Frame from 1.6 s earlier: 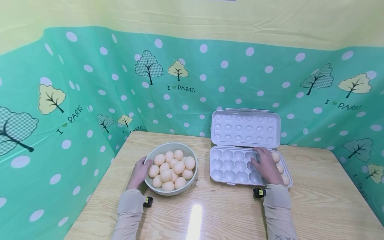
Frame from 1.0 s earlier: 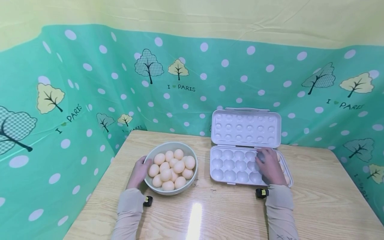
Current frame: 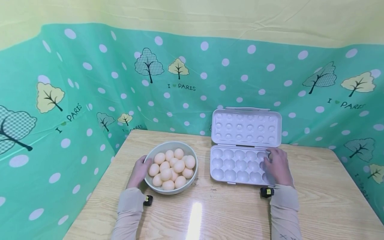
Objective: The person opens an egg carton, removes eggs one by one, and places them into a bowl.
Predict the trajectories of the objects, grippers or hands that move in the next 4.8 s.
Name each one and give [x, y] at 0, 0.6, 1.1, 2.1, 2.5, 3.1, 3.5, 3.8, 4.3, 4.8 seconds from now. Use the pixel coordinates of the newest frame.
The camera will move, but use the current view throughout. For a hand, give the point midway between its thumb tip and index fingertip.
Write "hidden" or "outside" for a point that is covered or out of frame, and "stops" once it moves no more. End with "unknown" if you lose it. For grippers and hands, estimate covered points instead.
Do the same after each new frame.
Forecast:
light brown egg: hidden [273, 156] [273, 156] [273, 156] [272, 155] [274, 151] [274, 150] [273, 148] [257, 145] [244, 145]
right hand: [266, 154] [272, 155] [272, 154] [270, 156] [270, 156] [270, 150] [270, 148] [269, 146] [254, 144] [239, 143]

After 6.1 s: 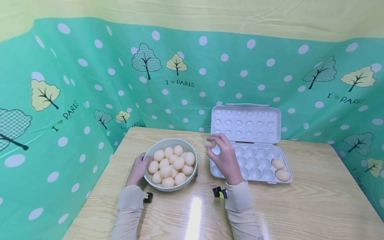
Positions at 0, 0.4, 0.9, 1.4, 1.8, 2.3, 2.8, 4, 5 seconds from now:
light brown egg: [210, 143] [198, 148] [186, 156] [179, 163] [176, 167] [175, 169] stops
right hand: [206, 144] [193, 149] [180, 157] [173, 165] [170, 168] [168, 171] [167, 172] [166, 172] [186, 167]

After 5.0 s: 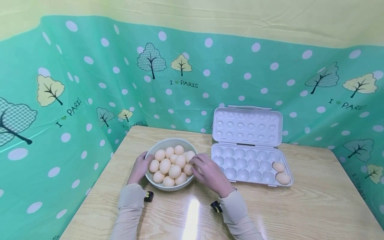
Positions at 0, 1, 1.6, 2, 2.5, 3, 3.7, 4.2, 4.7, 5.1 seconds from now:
right hand: [189, 167] [200, 167] [209, 169] [218, 168] [231, 165] [245, 162] [257, 164] [260, 165] [264, 165] [269, 167]

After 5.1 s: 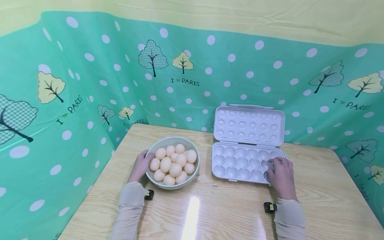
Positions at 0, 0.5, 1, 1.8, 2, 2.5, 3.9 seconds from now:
light brown egg: hidden [278, 165] [277, 165] [277, 165] [277, 164] [275, 163] [257, 158]
right hand: [270, 166] [276, 165] [276, 166] [275, 165] [274, 163] [271, 163] [252, 158]

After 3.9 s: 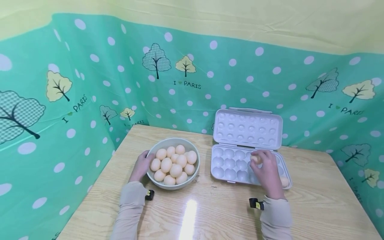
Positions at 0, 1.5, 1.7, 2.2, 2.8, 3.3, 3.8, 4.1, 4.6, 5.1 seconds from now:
light brown egg: [257, 159] [225, 154] [219, 156] [207, 158] [202, 160] [196, 161] [189, 165] [187, 165] stops
left hand: [150, 153] [151, 153] [151, 153] [156, 151] [158, 151] [155, 151] [153, 152] stops
right hand: [251, 159] [218, 156] [213, 157] [202, 159] [197, 160] [190, 162] [183, 166] stops

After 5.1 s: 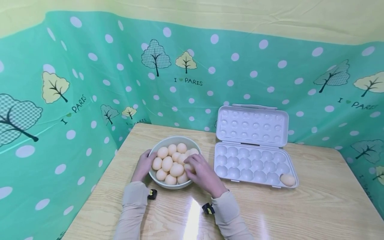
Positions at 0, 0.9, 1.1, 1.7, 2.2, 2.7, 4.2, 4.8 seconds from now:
right hand: [183, 168] [187, 168] [192, 167] [206, 166] [218, 166] [232, 165] [267, 166] [270, 168]

